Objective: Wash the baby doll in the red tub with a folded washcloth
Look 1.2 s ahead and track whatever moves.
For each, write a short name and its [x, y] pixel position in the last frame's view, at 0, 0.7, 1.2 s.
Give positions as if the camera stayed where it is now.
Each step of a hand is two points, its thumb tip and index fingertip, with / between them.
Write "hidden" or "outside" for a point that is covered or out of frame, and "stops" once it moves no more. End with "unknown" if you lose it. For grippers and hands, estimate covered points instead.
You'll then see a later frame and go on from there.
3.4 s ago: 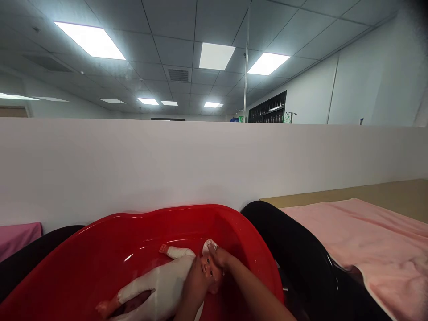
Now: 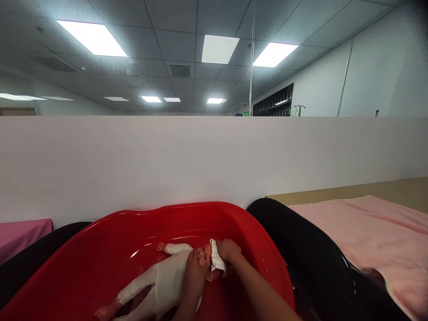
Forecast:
white folded washcloth: [217, 256] [211, 263] hidden
right hand: [217, 242]/[220, 249] [202, 256]/[206, 246] unknown

